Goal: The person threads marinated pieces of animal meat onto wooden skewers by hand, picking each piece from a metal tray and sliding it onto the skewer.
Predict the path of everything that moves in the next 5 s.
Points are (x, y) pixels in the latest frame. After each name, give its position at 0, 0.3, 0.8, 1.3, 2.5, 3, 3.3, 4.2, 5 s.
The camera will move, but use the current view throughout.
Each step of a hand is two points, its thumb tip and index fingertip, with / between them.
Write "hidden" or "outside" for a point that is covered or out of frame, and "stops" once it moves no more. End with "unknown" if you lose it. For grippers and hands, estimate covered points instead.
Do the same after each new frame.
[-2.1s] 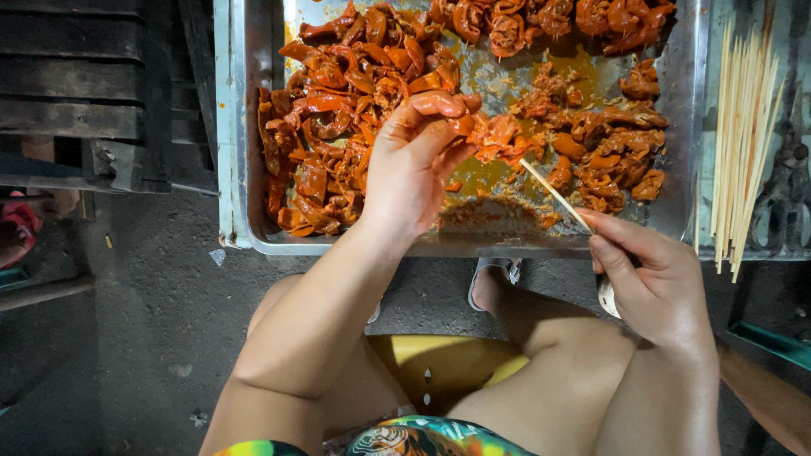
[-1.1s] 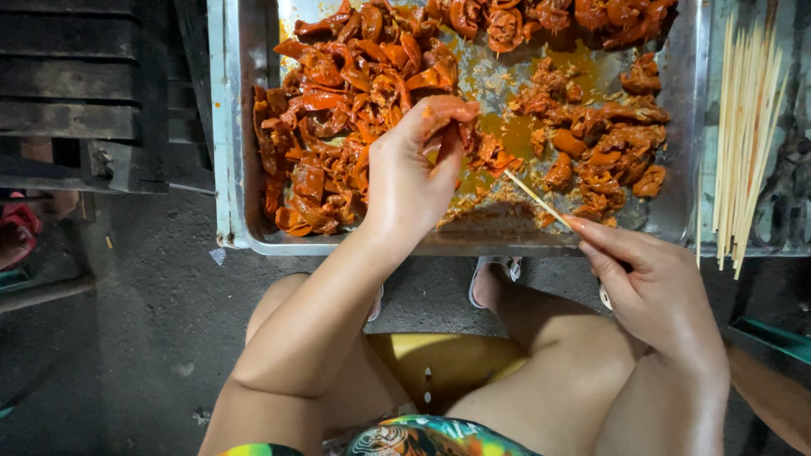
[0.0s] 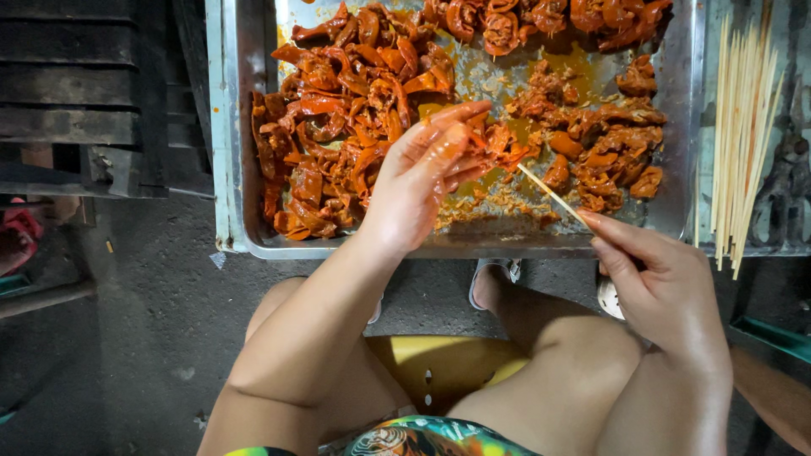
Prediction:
wooden skewer: (532, 177) (530, 177) (530, 181) (531, 178) (523, 186) (530, 169) (544, 159) (497, 187) (619, 142)
crumpled marinated meat piece: (499, 144) (496, 145) (496, 149) (492, 146) (502, 162) (548, 190) (563, 182) (520, 207) (633, 175)
thin marinated meat strip: hidden hidden hidden hidden hidden hidden hidden (434, 149) (600, 112)
left hand: (455, 136)/(474, 111) (460, 136)/(470, 105) (456, 139)/(458, 114) (453, 130)/(443, 118) (466, 176)/(502, 122) (440, 154)/(446, 71) (319, 115)/(334, 88) (436, 144)/(429, 115) (508, 177)/(525, 139)
right hand: (597, 244)/(592, 213) (596, 246)/(591, 215) (597, 247)/(589, 217) (595, 244)/(590, 216) (584, 246)/(578, 218) (574, 235)/(575, 217) (588, 231)/(586, 216) (555, 249)/(554, 223) (651, 230)/(659, 206)

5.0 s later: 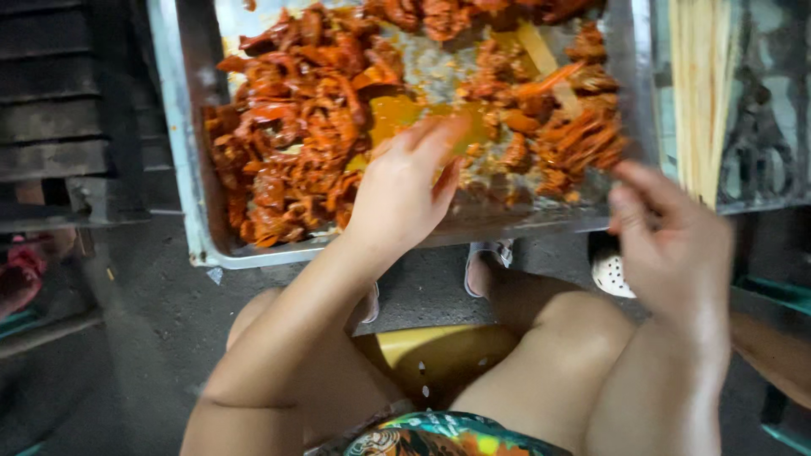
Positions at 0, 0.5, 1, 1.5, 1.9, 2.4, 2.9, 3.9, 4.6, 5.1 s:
wooden skewer: (574, 108) (610, 96) (506, 154) (497, 161) (497, 163) (495, 154) (496, 147) (487, 171) (479, 154) (507, 126)
crumpled marinated meat piece: (593, 139) (623, 129) (540, 176) (528, 181) (521, 181) (524, 177) (524, 172) (512, 187) (509, 181) (536, 160)
thin marinated meat strip: (551, 80) (589, 59) (479, 141) (471, 149) (470, 141) (461, 123) (461, 122) (467, 144) (475, 164) hidden
ragged marinated meat piece: hidden (521, 104) (417, 115) (432, 112) (448, 118) (456, 133) (427, 110) (465, 135) (462, 150) (509, 125)
left hand: (458, 159)/(465, 118) (501, 120)/(508, 116) (391, 108)/(399, 83) (422, 124)/(414, 106) (430, 131)/(434, 111) (427, 124)/(439, 99) (403, 105)/(396, 92) (444, 170)/(473, 118) (481, 159)/(479, 126) (313, 146)/(322, 127)
right hand: (618, 194)/(625, 168) (645, 187)/(651, 163) (579, 220)/(575, 197) (564, 221)/(559, 197) (557, 219)/(553, 195) (556, 219)/(555, 196) (554, 215)/(556, 194) (547, 224)/(545, 200) (537, 214)/(536, 200) (562, 202)/(561, 189)

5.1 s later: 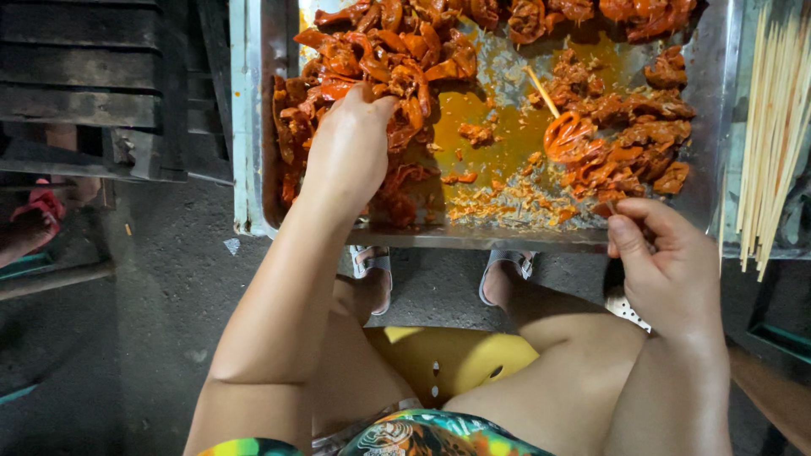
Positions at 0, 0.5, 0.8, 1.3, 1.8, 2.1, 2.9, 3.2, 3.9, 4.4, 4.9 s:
wooden skewer: (569, 139) (558, 148) (530, 158) (512, 164) (518, 166) (640, 124) (613, 148) (563, 166) (542, 178) stops
crumpled marinated meat piece: (593, 177) (583, 181) (561, 190) (546, 194) (549, 194) (660, 162) (638, 188) (595, 197) (572, 205) (568, 199) (565, 200)
ragged marinated meat piece: (572, 138) (558, 146) (530, 157) (514, 167) (518, 164) (643, 122) (615, 144) (561, 164) (540, 177) (538, 172) (534, 171)
curled marinated meat strip: (400, 101) (420, 102) (424, 89) (447, 102) (493, 134) (623, 87) (587, 109) (525, 148) (506, 156) (501, 153) (498, 149)
lumpy marinated meat piece: hidden hidden hidden hidden hidden hidden (516, 125) (486, 119) (484, 114) stops
left hand: (371, 129)/(383, 111) (410, 106)/(410, 90) (423, 97)/(420, 77) (448, 114)/(452, 85) (483, 150)/(498, 117) (517, 150)/(535, 114) (513, 136)/(523, 101) (477, 124)/(482, 100) (479, 123)/(478, 99) (487, 132)/(484, 104) (464, 109)/(465, 92)
right hand: (614, 222)/(613, 210) (606, 227)/(601, 214) (588, 230)/(589, 215) (575, 231)/(578, 215) (576, 230)/(579, 215) (677, 214)/(683, 203) (664, 232)/(669, 218) (626, 241)/(626, 225) (609, 242)/(611, 223) (603, 238)/(602, 223) (598, 239)/(596, 220)

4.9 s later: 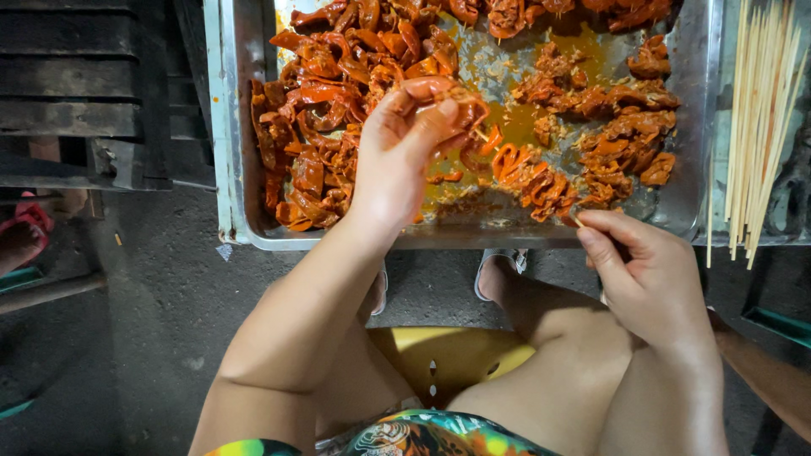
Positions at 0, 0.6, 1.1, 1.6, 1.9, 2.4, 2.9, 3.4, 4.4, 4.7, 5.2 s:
wooden skewer: (522, 171) (519, 169) (528, 161) (547, 149) (545, 151) (524, 162) (525, 160) (522, 163) stops
crumpled marinated meat piece: (550, 196) (544, 197) (558, 195) (574, 186) (572, 186) (551, 195) (554, 193) (551, 194) stops
ragged marinated meat piece: (518, 168) (516, 167) (527, 160) (543, 144) (541, 146) (523, 162) (526, 158) (522, 163) (516, 169) stops
lumpy marinated meat piece: (465, 110) (478, 123) (501, 126) (524, 112) (522, 114) (495, 130) (504, 126) (496, 126) (488, 135) stops
small marinated meat strip: hidden hidden hidden (503, 165) (505, 158) (465, 94) (477, 116) (455, 124) (458, 112) (465, 112) (473, 123)
left hand: (445, 108)/(446, 91) (462, 123)/(474, 96) (473, 164)/(480, 90) (491, 174)/(502, 140) (493, 168)/(498, 147) (445, 113)/(445, 101) (472, 130)/(470, 95) (439, 116)/(430, 104) (458, 127)/(457, 87) (464, 127)/(454, 90) (459, 134)/(450, 75)

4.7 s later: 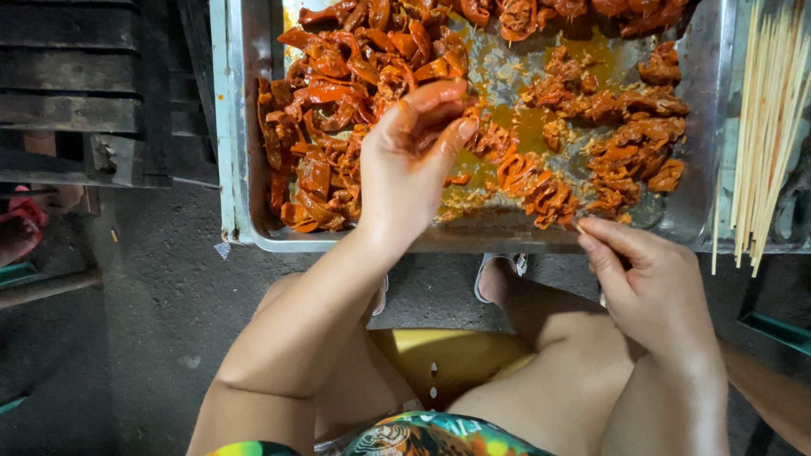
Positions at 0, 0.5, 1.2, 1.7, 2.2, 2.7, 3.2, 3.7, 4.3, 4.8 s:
wooden skewer: (522, 170) (520, 167) (516, 156) (521, 118) hidden hidden hidden hidden hidden hidden
wooden skewer: hidden hidden hidden hidden hidden hidden hidden hidden (803, 106) outside
crumpled marinated meat piece: (551, 200) (548, 199) (540, 190) (547, 157) hidden hidden hidden hidden hidden hidden
ragged marinated meat piece: (521, 174) (518, 170) (519, 159) (523, 124) hidden hidden hidden hidden hidden hidden
lumpy marinated meat piece: (494, 141) (492, 136) (494, 125) (502, 87) hidden hidden hidden hidden hidden hidden
small marinated meat strip: (469, 114) (476, 125) (476, 111) (487, 62) hidden hidden hidden hidden hidden hidden
left hand: (468, 130)/(458, 92) (463, 136)/(455, 77) (502, 157)/(491, 105) (528, 153)/(524, 112) unknown
right hand: (587, 242)/(586, 221) (583, 237)/(581, 219) (567, 233)/(565, 215) (581, 223)/(582, 194) (748, 209)/(801, 170) outside (720, 168)/(768, 143) (714, 179)/(768, 148) (773, 182)/(799, 151) (773, 177)/outside

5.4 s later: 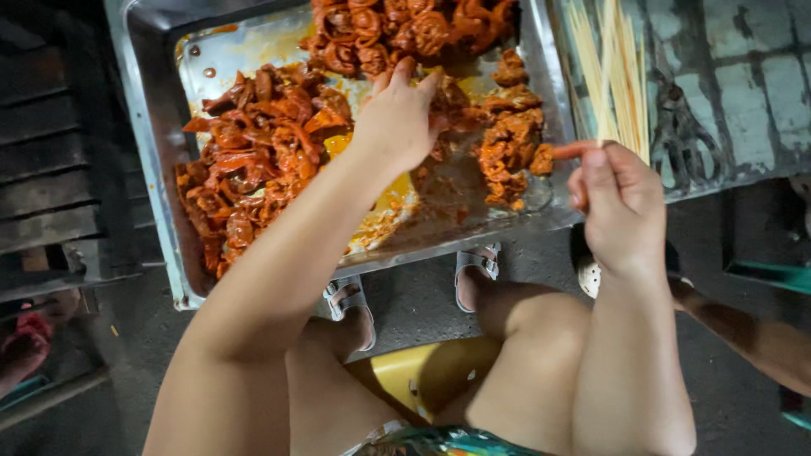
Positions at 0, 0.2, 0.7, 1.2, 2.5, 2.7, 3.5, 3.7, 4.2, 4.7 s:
wooden skewer: (606, 66) (604, 61) (620, 71) (608, 78) (530, 85) (523, 91) (413, 179) (426, 167) (422, 171) (422, 172)
clump of marinated meat scraps: (446, 101) (462, 118) (467, 125) (518, 152) (448, 133) stops
glossy marinated meat piece: hidden hidden hidden hidden (303, 147) (308, 141) (303, 168) (272, 175) hidden hidden
left hand: (433, 118)/(438, 76) (452, 124)/(457, 105) (451, 126)/(463, 105) (490, 164)/(520, 122) (290, 194)/(292, 184) (317, 175)/(313, 170) (298, 168)/(302, 162) (272, 192)/(279, 181) (292, 178)/(277, 160) (281, 170)/(298, 151)
right hand: (594, 147)/(564, 158) (592, 141)/(561, 151) (592, 142)/(571, 136) (587, 143)/(568, 131) (546, 164)/(536, 140) (541, 166)/(531, 145) (467, 225)/(451, 199) (479, 218)/(464, 195) (474, 221)/(460, 196) (473, 220)/(460, 197)

